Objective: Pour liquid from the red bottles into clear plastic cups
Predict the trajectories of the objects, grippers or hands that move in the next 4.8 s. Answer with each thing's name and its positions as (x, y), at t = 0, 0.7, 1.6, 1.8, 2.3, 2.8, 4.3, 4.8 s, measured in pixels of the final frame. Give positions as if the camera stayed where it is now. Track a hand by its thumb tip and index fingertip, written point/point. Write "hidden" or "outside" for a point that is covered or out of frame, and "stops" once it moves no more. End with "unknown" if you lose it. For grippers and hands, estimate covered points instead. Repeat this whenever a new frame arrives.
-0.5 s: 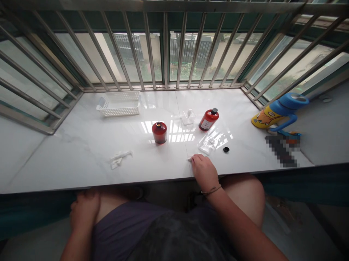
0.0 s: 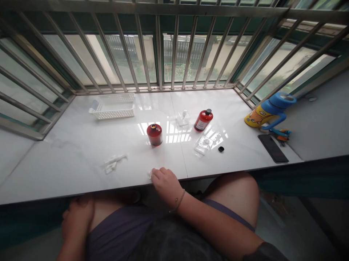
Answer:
red bottle: (155, 135) (155, 135) (155, 135) (155, 135) (155, 135) (155, 135) (153, 137) (159, 146)
black bottle cap: (221, 149) (221, 149) (221, 149) (221, 149) (221, 149) (218, 148) (153, 127) (159, 139)
folded white tissue: (151, 174) (198, 162) (216, 153) (230, 145) hidden hidden (226, 143) (226, 143)
right hand: (156, 177)/(154, 176) (200, 165)/(196, 163) (222, 151)/(221, 152) (233, 141)/(233, 143) (223, 148)/(225, 145) (216, 149)/(218, 144) (149, 128)/(152, 126) (156, 140)/(157, 139)

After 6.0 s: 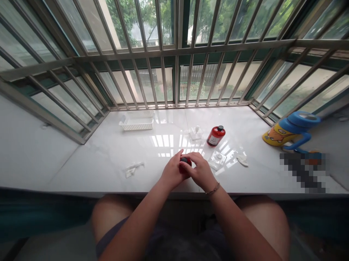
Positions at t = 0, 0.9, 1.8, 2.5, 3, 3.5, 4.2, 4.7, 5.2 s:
red bottle: (185, 167) (186, 167) (184, 167) (183, 166) (210, 140) (217, 142) stops
black bottle cap: (185, 160) (184, 161) (184, 161) (187, 157) (216, 134) (222, 131) (221, 135) stops
left hand: (192, 173)/(184, 149) (192, 172)/(183, 149) (189, 169)/(183, 149) (155, 199)/(155, 187) unknown
right hand: (182, 163)/(180, 159) (196, 168)/(194, 166) (188, 164)/(187, 166) (189, 159)/(192, 165) (215, 137)/(224, 144) (222, 134)/(232, 140) (220, 137)/(227, 141) (187, 199)/(183, 198) (219, 171)/(227, 163)

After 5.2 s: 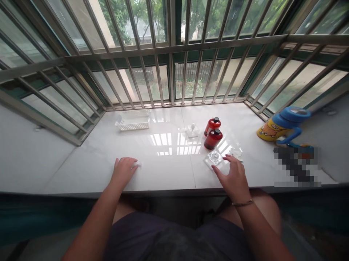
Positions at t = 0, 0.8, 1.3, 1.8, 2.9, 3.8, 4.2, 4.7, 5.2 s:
clear square plastic bottle: (213, 159) (174, 175) (174, 176) (174, 176) (176, 177) stops
white pump dispenser top: (137, 164) (150, 161) (165, 166) (171, 171) (174, 170) stops
left hand: (135, 166)/(137, 162) (152, 164)/(150, 160) (168, 170)/(166, 165) (175, 181)/(171, 164) (181, 178)/(173, 161) stops
right hand: (214, 167)/(222, 159) (176, 183)/(178, 168) (174, 183)/(177, 169) (175, 182)/(178, 169) (176, 175)/(176, 163) (182, 181)/(185, 166) (182, 182)/(183, 169) (182, 183)/(182, 173) (174, 175)/(177, 168)

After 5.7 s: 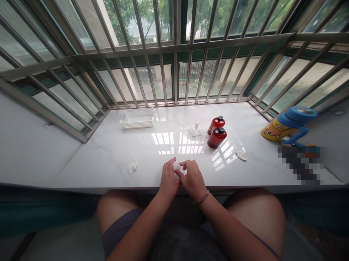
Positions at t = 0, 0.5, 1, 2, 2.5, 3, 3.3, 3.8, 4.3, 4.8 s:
clear square plastic bottle: (178, 172) (201, 147) stops
white pump dispenser top: (177, 166) (204, 141) stops
crumpled white tissue: (133, 167) (133, 167) (133, 167) (134, 162) (172, 159) (197, 169) (165, 156) (171, 145) (195, 170) (164, 150)
left hand: (182, 173)/(176, 159) (122, 196)/(119, 194) (122, 191)/(111, 190) (136, 164)/(136, 164) (173, 165)/(175, 166) (195, 170)/(195, 170) (162, 153)/(161, 155) (171, 149)/(172, 148) (190, 166)/(190, 168) (164, 152)/(165, 151)
right hand: (177, 169)/(180, 168) (203, 142)/(206, 141) (205, 150)/(206, 147) (221, 169)/(221, 167) stops

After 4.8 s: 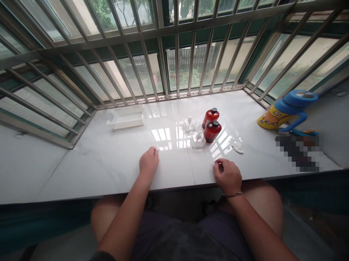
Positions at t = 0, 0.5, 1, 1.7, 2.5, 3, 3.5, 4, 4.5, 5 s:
clear square bottle with pump: (189, 125) (189, 125) (189, 125) (189, 125) (189, 125) (189, 125) (188, 126) (168, 144) (164, 154) (164, 154)
crumpled white tissue: (156, 149) (181, 164) (151, 168) (112, 172) stops
left hand: (156, 152)/(158, 151) (177, 162)/(177, 164) unknown
right hand: (217, 164)/(217, 163) (217, 164)/(217, 163) (227, 154)/(228, 151) (220, 159)/(221, 155) (215, 159)/(215, 157) (205, 142)/(203, 139) (186, 121)/(186, 117) (167, 139)/(166, 139) (180, 121)/(181, 118) (209, 109)/(212, 109)

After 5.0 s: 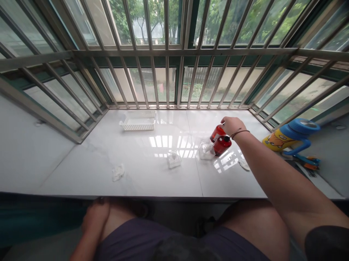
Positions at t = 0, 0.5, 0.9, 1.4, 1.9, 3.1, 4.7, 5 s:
red bottle: (222, 146) (222, 146) (222, 146) (222, 146) (222, 146) (218, 137) (222, 137) (222, 137)
red bottle with white label: (218, 132) (213, 125) (214, 152) (218, 153) (206, 143) (216, 156) stops
black bottle cap: (227, 138) (227, 138) hidden hidden hidden (224, 128) (227, 129) (227, 129)
clear square plastic bottle: (206, 152) (206, 152) (205, 150) (204, 148) (194, 139) stops
white pump dispenser top: (208, 146) (208, 146) (207, 145) (206, 143) (196, 134) stops
left hand: (106, 194)/(102, 201) (107, 193)/(102, 200) (107, 194)/(102, 199) (106, 194)/(102, 200) (106, 194)/(102, 200) (106, 194)/(101, 201) (109, 205)/(105, 202) (119, 211)/(110, 208)
right hand: (220, 124)/(223, 124) (216, 117)/(221, 105) (218, 142)/(222, 130) (219, 147)/(219, 142) (208, 137)/(207, 131) (222, 130)/(221, 128) (179, 167)/(181, 158) (173, 162)/(173, 153)

